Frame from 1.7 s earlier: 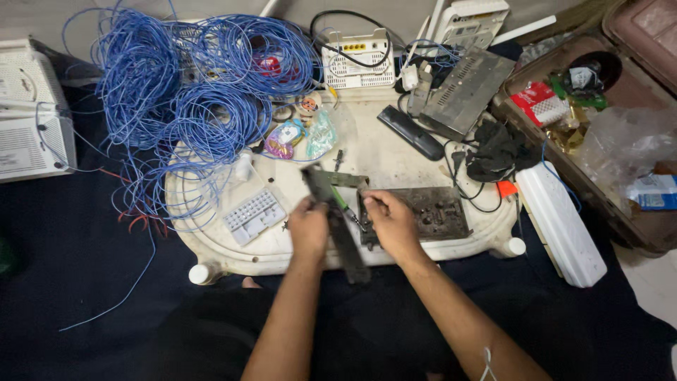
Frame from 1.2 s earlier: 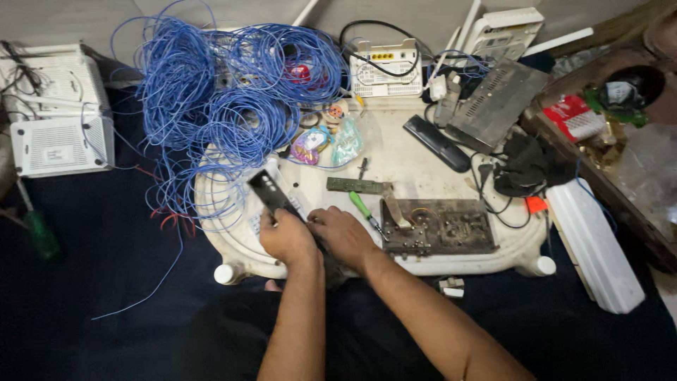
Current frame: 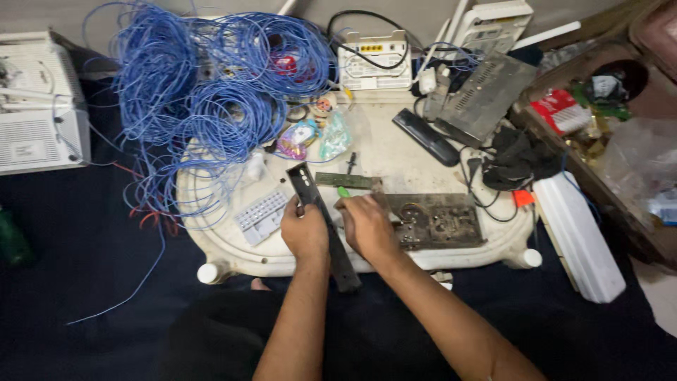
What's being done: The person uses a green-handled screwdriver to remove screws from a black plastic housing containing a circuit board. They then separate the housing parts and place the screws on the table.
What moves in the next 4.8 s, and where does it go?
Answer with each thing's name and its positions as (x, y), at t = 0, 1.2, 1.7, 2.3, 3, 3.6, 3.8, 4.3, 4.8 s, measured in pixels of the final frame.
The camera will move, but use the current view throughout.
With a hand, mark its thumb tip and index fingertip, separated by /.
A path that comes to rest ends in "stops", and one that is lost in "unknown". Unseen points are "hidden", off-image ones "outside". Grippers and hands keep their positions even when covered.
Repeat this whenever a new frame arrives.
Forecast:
long black plastic housing panel: (323, 226) (374, 247) (374, 251) (368, 226) (369, 219) (370, 219) (370, 219) (368, 218) (376, 239)
left hand: (310, 207)/(299, 196) (368, 226)/(345, 181) (372, 225)/(364, 188) (379, 217)/(372, 196) (383, 209)/(368, 204) (385, 211)/(368, 206) (385, 212)/(370, 208) (381, 211)/(367, 209) (382, 212)/(380, 211)
right hand: (345, 212)/(340, 206) (389, 198)/(385, 194) (392, 196)/(393, 189) (398, 199)/(400, 193) (397, 201)/(404, 199) (393, 201)/(393, 190) (393, 202)/(396, 190) (391, 202)/(392, 192) (409, 188)/(409, 181)

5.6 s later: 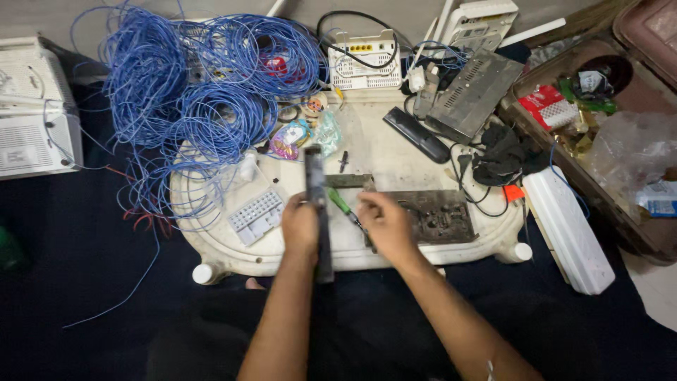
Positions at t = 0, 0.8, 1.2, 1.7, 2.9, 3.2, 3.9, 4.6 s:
long black plastic housing panel: (319, 215) (282, 230) (286, 227) (335, 218) (347, 220) (350, 223) stops
left hand: (312, 205)/(314, 195) (274, 222)/(266, 223) (280, 225)/(270, 213) (336, 222)/(325, 200) (348, 222)/(340, 200) (350, 225)/(349, 206) stops
right hand: (359, 208)/(360, 196) (290, 205)/(271, 187) (304, 206)/(295, 201) (343, 214)/(339, 204) (357, 218)/(357, 206) (360, 223)/(358, 212) stops

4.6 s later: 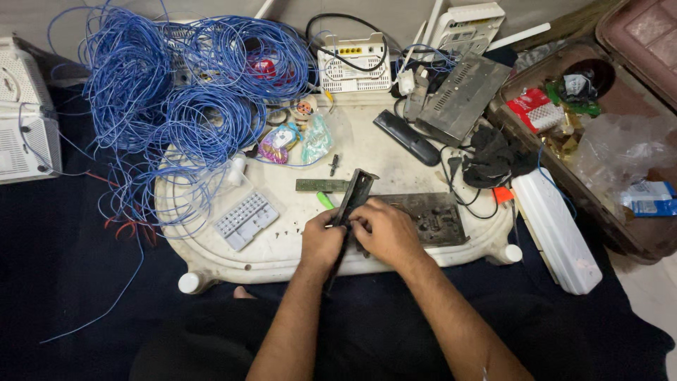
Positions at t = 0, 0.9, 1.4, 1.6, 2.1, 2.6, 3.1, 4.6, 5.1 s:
long black plastic housing panel: (344, 230) (345, 229) (345, 228) (348, 231) (345, 232) (344, 238) (349, 240) (323, 228) (353, 223)
narrow green and brown circuit board: (328, 186) (328, 186) (328, 186) (328, 186) (328, 186) (328, 186) (328, 186) (346, 179) (419, 175)
left hand: (342, 229)/(342, 210) (346, 229)/(345, 209) (347, 227)/(346, 208) (347, 229)/(349, 210) (345, 223)/(345, 211) (349, 221)/(341, 215) (347, 229)/(345, 210) (316, 226)/(303, 206) (346, 223)/(335, 196)
right hand: (355, 225)/(354, 219) (355, 225)/(355, 219) (355, 221)/(357, 215) (357, 224)/(359, 217) (362, 207)/(371, 190) (357, 214)/(361, 199) (369, 215)/(370, 204) (359, 190)/(353, 187) (411, 191)/(421, 174)

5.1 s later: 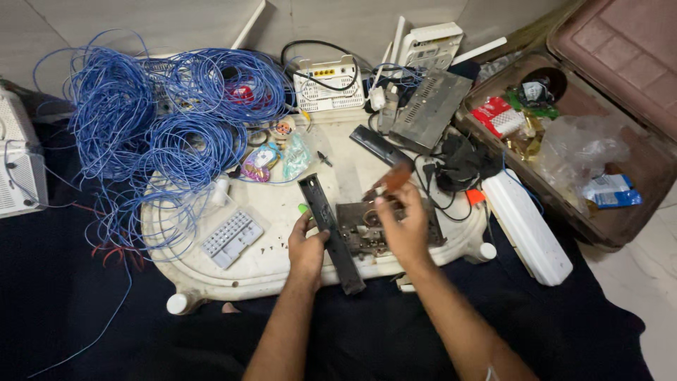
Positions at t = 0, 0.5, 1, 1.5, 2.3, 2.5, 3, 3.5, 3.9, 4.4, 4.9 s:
long black plastic housing panel: (332, 235) (335, 244) (333, 245) (332, 246) (334, 250) (345, 249) (335, 242) (336, 252) (338, 253) (335, 249) (332, 244)
narrow green and brown circuit board: (387, 184) (359, 208) (353, 210) (349, 216) (332, 238) (338, 242) (334, 246) (344, 222) (338, 219) (400, 191) (364, 209)
left hand: (326, 235)/(314, 211) (329, 238)/(321, 215) (328, 231)/(325, 215) (327, 232)/(324, 215) (326, 223)/(339, 222) (334, 231)/(338, 219) (328, 229)/(322, 212) (341, 234)/(334, 215) (339, 237)/(337, 220) (331, 239)/(330, 215) (329, 229)/(325, 209)
right hand: (380, 199)/(388, 183) (355, 221)/(345, 210) (345, 218)/(345, 213) (348, 218)/(346, 221) (343, 230)/(331, 220) (336, 223)/(344, 218) (333, 233)/(346, 218) (348, 221)/(347, 204) (345, 228)/(342, 206) (402, 192)/(388, 190) (363, 206)/(377, 203)

